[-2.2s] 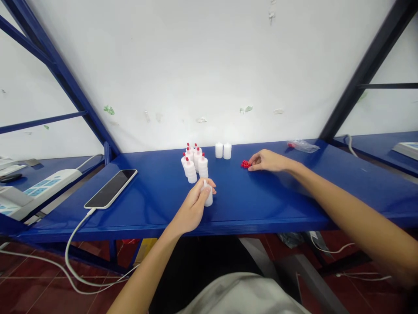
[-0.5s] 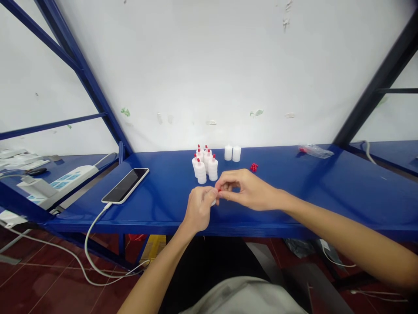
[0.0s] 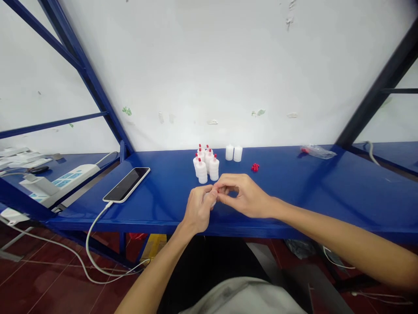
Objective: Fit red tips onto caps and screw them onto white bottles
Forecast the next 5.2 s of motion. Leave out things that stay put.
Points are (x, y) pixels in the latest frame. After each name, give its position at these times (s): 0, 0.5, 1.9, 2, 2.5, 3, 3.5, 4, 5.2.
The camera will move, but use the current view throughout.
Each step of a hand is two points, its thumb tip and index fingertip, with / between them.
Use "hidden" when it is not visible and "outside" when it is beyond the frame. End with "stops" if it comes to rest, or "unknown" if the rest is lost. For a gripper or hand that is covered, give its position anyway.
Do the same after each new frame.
white plastic bottle: (208, 195) (203, 194) (199, 192) (197, 191) (199, 191) (200, 200) (198, 195) (199, 193) (200, 201)
small red tip: (217, 191) (211, 180) hidden hidden hidden hidden hidden hidden hidden
left hand: (214, 188)/(213, 206) (213, 189)/(212, 196) (196, 177)/(206, 185) (192, 176)/(201, 182) (196, 178)/(202, 183) (203, 189)/(204, 189) (197, 181)/(203, 179) (197, 178)/(204, 181) (201, 190)/(206, 173)
right hand: (216, 195)/(214, 195) (214, 181)/(214, 183) (210, 182)/(209, 181) (213, 173)/(212, 173) (211, 176)/(208, 177) (200, 195)/(193, 190) (203, 180)/(202, 180) (213, 172)/(211, 176) (202, 196)/(189, 185)

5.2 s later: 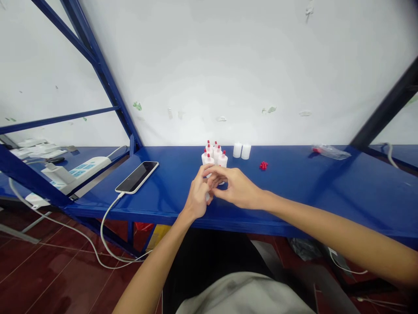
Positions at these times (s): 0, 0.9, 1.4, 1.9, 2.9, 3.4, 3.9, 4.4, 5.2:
white plastic bottle: (208, 195) (220, 177) stops
white nozzle cap: hidden hidden hidden (218, 197) (222, 187) (231, 195) (230, 187) (230, 189) (220, 158)
small red tip: hidden hidden hidden hidden (261, 166) (236, 187) (229, 178) (226, 167) (220, 148)
left hand: (210, 185)/(215, 169) (207, 181)/(212, 192) (224, 192)/(231, 188) (218, 187)/(215, 187) (227, 193)/(226, 182) (240, 201)/(235, 195) (234, 190)/(234, 193) (231, 192)/(228, 204) (221, 179)/(216, 184)
right hand: (211, 191)/(199, 178) (222, 161)/(222, 162) (263, 148)/(268, 153) (264, 168)/(263, 168) (263, 167)/(263, 168) (240, 189)/(237, 188) (235, 194)/(227, 180) (231, 193)/(223, 190) (218, 156)/(219, 158)

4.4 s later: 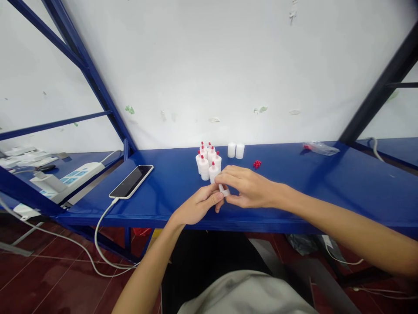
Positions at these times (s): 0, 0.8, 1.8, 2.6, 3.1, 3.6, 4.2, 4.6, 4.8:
white plastic bottle: (240, 151) (240, 151) (240, 151) (240, 151) (227, 181) (222, 191) (221, 198) (209, 194) (210, 197)
white nozzle cap: (224, 190) (213, 159) (206, 163) stops
small red tip: (219, 168) (212, 150) (205, 156) stops
small red tip: hidden hidden hidden hidden hidden hidden hidden (239, 170) (220, 180)
left hand: (224, 192)/(222, 205) (215, 180)/(210, 185) (218, 187)/(217, 177) (221, 192)/(226, 187) (237, 181)/(229, 171) (228, 189)/(221, 182) (225, 194)/(223, 188) (214, 183)/(218, 194) (214, 181)/(218, 196)
right hand: (224, 194)/(216, 191) (210, 157)/(212, 159) (256, 144)/(259, 151) (244, 152)/(241, 152) (259, 171)/(252, 163) (254, 168)/(256, 168) (256, 171)/(261, 176) (238, 171)/(239, 174) (222, 180)/(222, 181)

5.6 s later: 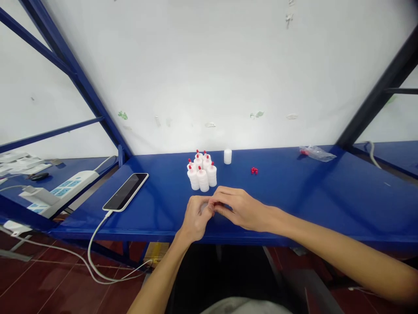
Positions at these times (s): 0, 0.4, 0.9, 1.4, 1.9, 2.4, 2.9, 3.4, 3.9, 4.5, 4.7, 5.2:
white plastic bottle: (203, 206) (203, 205) (203, 210) (202, 209) (201, 208) (200, 207) (198, 208) (197, 209) (195, 211) hidden hidden hidden
left hand: (214, 201)/(212, 215) (199, 201)/(204, 209) (203, 195)/(206, 216) (206, 206)/(206, 218) (205, 208)/(199, 219) (195, 192)/(206, 201) (203, 193)/(209, 203) (211, 211)/(208, 216) (198, 197)/(202, 200) (202, 207)/(198, 211) (203, 210)/(199, 213) (198, 209)/(197, 204)
right hand: (214, 206)/(210, 209) (219, 186)/(218, 188) (211, 202)/(211, 202) (205, 215)/(202, 214) (207, 220)/(200, 215) (219, 183)/(217, 181) (214, 186)/(211, 185) (215, 184)/(210, 185) (202, 204)/(202, 198) (203, 217)/(198, 210) (205, 219)/(200, 213) (196, 221)/(190, 213)

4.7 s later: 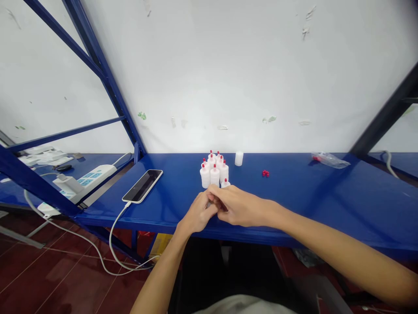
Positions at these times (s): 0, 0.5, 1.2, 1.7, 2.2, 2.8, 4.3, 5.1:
left hand: (218, 205)/(214, 207) (214, 203)/(213, 199) (206, 184)/(212, 188) (211, 195)/(216, 188) (205, 198)/(202, 185) (203, 189)/(209, 194) (236, 210)/(236, 200) (237, 203)/(240, 202)
right hand: (221, 212)/(218, 206) (213, 214)/(208, 206) (228, 176)/(224, 177) (209, 202)/(202, 196) (205, 204)/(197, 197) (228, 170)/(225, 171) (241, 195)/(241, 195) (236, 207)/(233, 196)

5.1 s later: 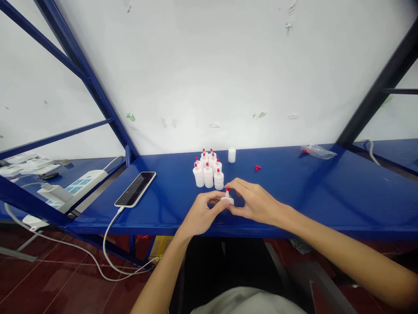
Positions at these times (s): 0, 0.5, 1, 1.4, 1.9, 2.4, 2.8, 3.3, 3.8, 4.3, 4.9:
white plastic bottle: (232, 155) (232, 155) (231, 155) (238, 171) (238, 176) (239, 177) (238, 176) (232, 190) (225, 198) (217, 200) (214, 201)
white nozzle cap: (227, 200) (219, 183) (219, 168) stops
small red tip: (227, 189) (218, 177) (219, 161) stops
left hand: (230, 201)/(233, 199) (223, 188)/(221, 180) (223, 170)/(218, 165) (221, 173)/(218, 166) (221, 173)/(217, 167) (217, 174)/(215, 169) (217, 176)/(215, 169) (222, 191)/(222, 187) (231, 196)/(223, 191) (220, 199)/(222, 189) (215, 201)/(221, 188)
right hand: (229, 204)/(226, 193) (231, 186)/(227, 173) (229, 150)/(228, 148) (237, 165)/(234, 165) (236, 171)/(234, 170) (236, 171)/(234, 170) (235, 172)/(234, 169) (254, 165)/(256, 170) (258, 171)/(251, 163) (260, 167)/(255, 165) (262, 163)/(259, 164)

